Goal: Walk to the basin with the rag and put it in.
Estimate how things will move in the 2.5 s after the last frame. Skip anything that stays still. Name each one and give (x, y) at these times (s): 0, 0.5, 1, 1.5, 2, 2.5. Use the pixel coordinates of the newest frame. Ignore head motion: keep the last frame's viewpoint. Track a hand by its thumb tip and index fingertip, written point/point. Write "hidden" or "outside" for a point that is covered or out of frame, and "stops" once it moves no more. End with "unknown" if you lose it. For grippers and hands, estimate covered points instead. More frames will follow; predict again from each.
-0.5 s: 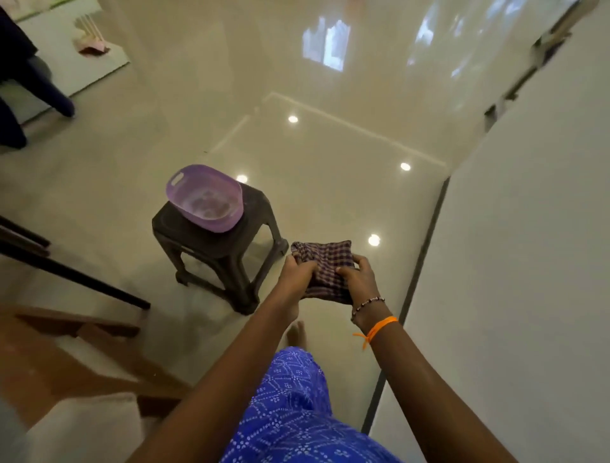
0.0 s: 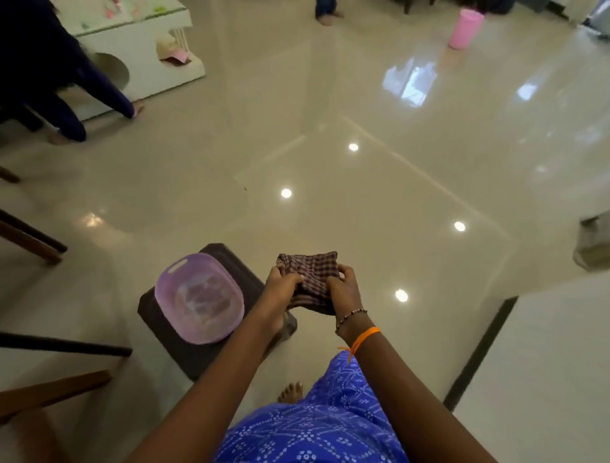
checkered brown rag: (310, 279) (290, 167) (184, 148) (88, 198) (80, 247) (184, 275)
left hand: (301, 276)/(297, 268) (288, 163)/(291, 162) (186, 148)/(186, 143) (98, 195)/(96, 201) (88, 242)/(73, 241) (185, 256)/(181, 278)
right hand: (327, 281)/(327, 267) (302, 165)/(297, 161) (194, 141)/(184, 141) (92, 188)/(76, 197) (67, 241)/(69, 260) (167, 280)/(177, 297)

